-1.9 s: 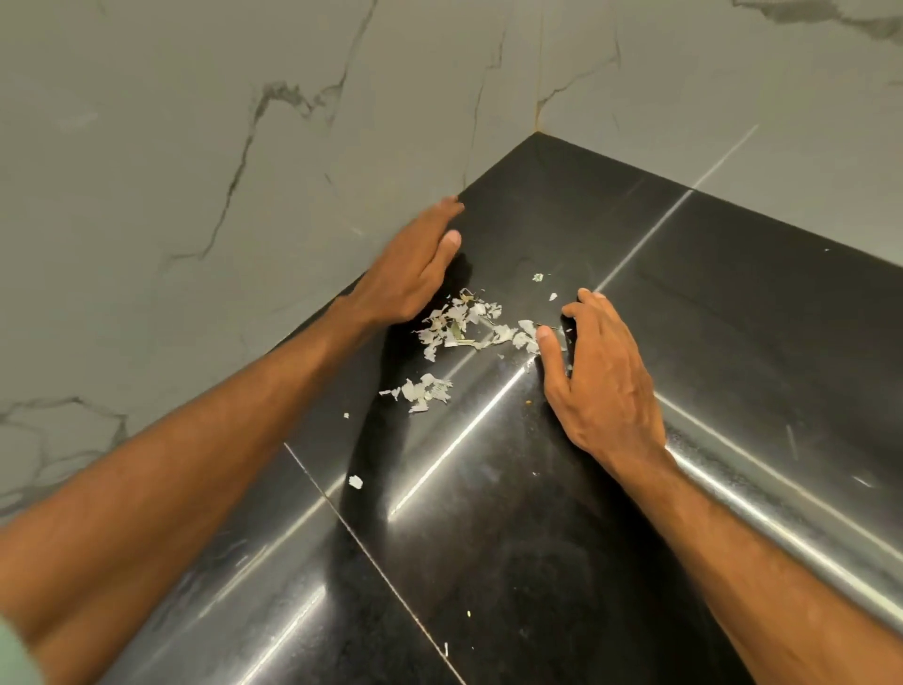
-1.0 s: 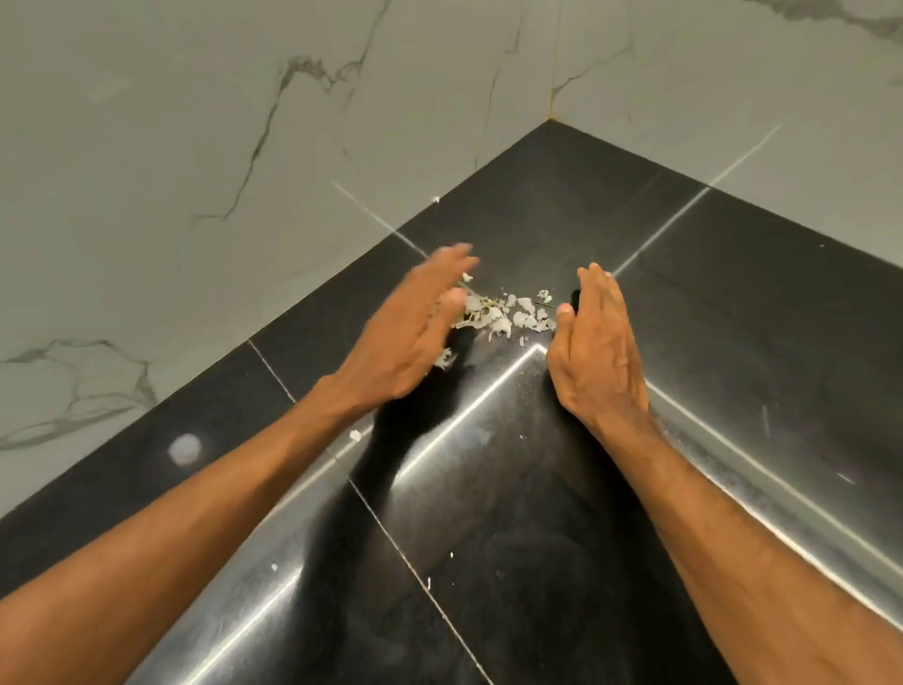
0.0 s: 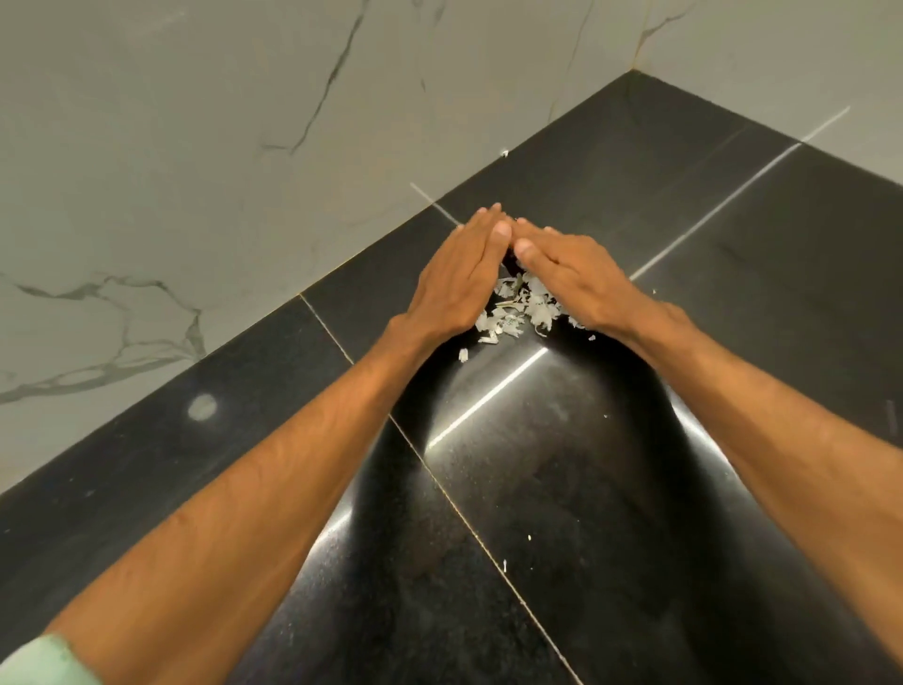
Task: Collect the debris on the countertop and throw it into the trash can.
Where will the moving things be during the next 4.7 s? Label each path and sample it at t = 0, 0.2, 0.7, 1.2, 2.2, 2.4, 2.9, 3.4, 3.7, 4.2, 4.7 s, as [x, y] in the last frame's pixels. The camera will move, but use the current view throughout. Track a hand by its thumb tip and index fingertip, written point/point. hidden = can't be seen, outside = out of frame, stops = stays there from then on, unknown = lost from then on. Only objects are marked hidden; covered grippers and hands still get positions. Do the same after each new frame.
pile of white flaky debris: [522, 306] [535, 317] [567, 310] [557, 341] [603, 474] [638, 495] [627, 548] [595, 562] [582, 561] [600, 547] [513, 525]
left hand: [501, 230]/[497, 212] [494, 284]/[513, 263] [537, 251]/[554, 238] [532, 280]/[539, 258] [606, 345]/[608, 300] [633, 474]/[652, 419] [562, 501]/[597, 457] [496, 478]/[557, 448] [476, 474]/[530, 445] [477, 474]/[539, 447] [507, 458]/[548, 459]
right hand: [517, 239]/[501, 217] [563, 278]/[526, 282] [595, 273]/[576, 244] [525, 335]/[506, 307] [693, 392]/[669, 352] [702, 434]/[677, 390] [655, 563]/[702, 480] [565, 595]/[623, 489] [600, 617]/[564, 554] [589, 521]/[580, 498] [547, 554]/[498, 501]

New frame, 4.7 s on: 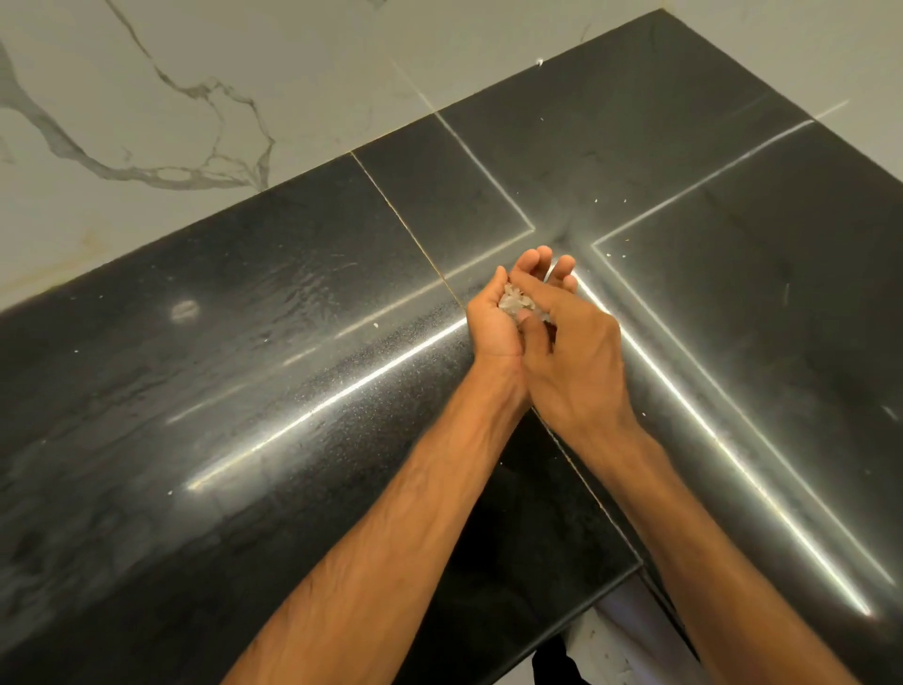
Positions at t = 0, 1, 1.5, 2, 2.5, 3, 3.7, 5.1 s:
pile of white flaky debris: [519, 302] [532, 303] [504, 298] [472, 307] [454, 299] [473, 306] [491, 334] [554, 473]
left hand: [518, 271]/[550, 261] [524, 274]/[545, 257] [498, 278]/[515, 260] [464, 288]/[484, 269] [442, 284]/[458, 262] [461, 288]/[479, 270] [479, 312]/[501, 291] [547, 424]/[583, 418]
right hand: [542, 311]/[512, 282] [568, 282]/[570, 276] [626, 351]/[645, 316] [521, 388]/[517, 341] [510, 375]/[514, 369] [569, 388]/[554, 342] [591, 387]/[570, 380] [580, 387]/[555, 343]

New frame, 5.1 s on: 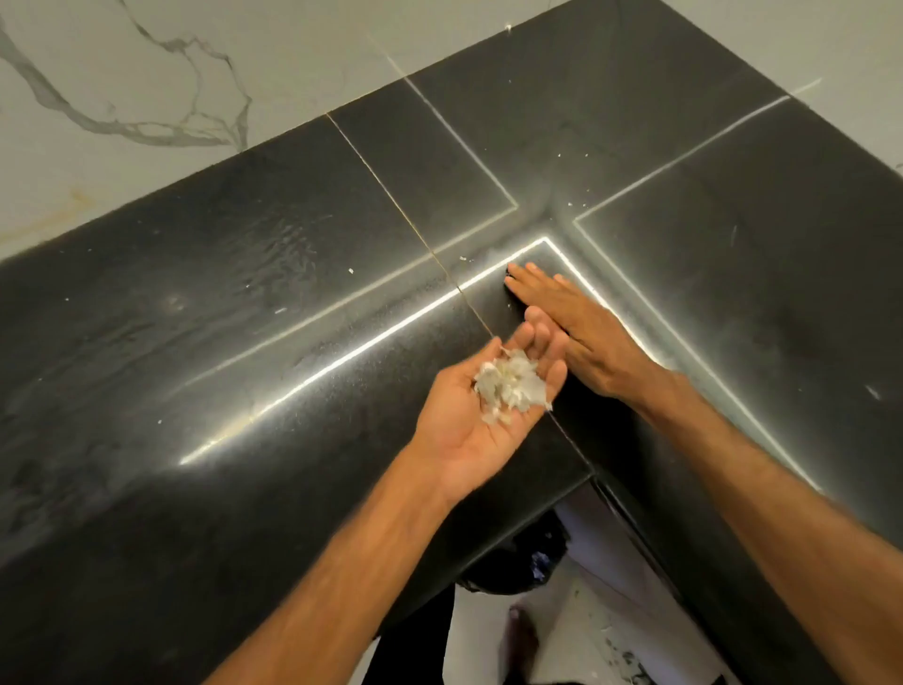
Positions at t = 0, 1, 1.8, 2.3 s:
pile of white flaky debris: [509, 384] [555, 513] [508, 576] [505, 564]
left hand: [503, 343]/[535, 334] [547, 490]/[573, 488] [504, 550]/[523, 547] [495, 555]/[499, 538]
right hand: [534, 312]/[516, 279] [583, 537]/[545, 491] [597, 605]/[583, 588] [580, 624]/[568, 599]

